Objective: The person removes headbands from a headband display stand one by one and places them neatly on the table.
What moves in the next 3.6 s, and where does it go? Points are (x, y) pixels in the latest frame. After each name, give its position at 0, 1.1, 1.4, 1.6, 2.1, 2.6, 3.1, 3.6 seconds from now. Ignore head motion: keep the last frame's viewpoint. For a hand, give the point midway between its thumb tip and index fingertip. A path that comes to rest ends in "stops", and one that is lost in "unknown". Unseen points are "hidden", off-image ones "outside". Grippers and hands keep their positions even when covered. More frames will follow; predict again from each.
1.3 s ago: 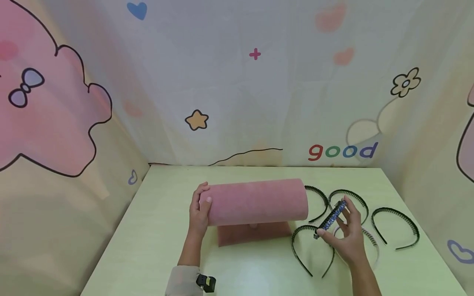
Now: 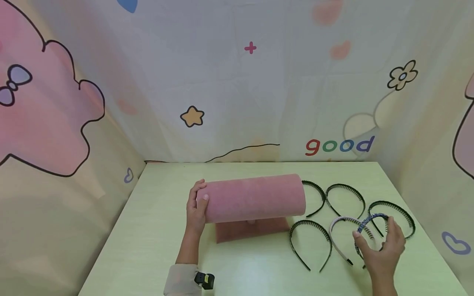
blue patterned headband: (373, 226) (408, 245) (413, 249) (413, 250) (404, 250) (401, 244) (401, 242) (400, 240)
right hand: (367, 221) (402, 240) (406, 244) (405, 245) (393, 242) (393, 236) (393, 234) (392, 232)

